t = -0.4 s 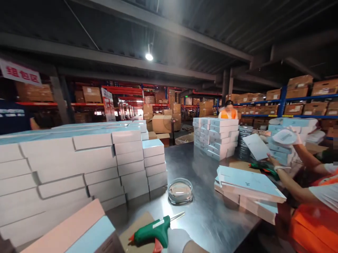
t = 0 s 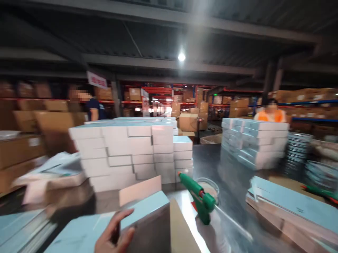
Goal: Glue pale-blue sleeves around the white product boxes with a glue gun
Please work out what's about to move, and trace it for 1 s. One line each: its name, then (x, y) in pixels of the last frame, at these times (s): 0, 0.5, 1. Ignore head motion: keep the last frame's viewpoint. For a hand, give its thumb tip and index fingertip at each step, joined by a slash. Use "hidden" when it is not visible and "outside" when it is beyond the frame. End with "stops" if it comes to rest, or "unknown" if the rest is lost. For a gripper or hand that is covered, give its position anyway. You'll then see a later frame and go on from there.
pale-blue and white product box: hidden (156, 208) (151, 219)

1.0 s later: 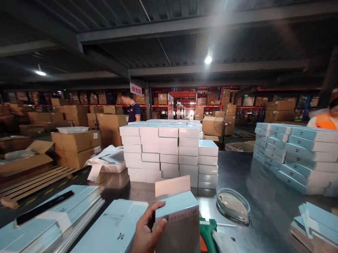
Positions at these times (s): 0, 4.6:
pale-blue and white product box: (177, 221) (181, 235)
left hand: (165, 216)/(164, 205) (168, 230)/(167, 218)

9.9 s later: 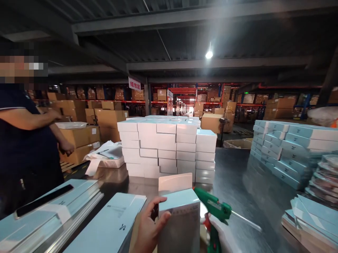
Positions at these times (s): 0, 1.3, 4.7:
green hot glue gun: hidden (205, 230) (209, 223)
pale-blue and white product box: (178, 219) (175, 195) (176, 227)
left hand: (167, 210)/(164, 201) (160, 200)/(154, 174) (167, 216)/(166, 208)

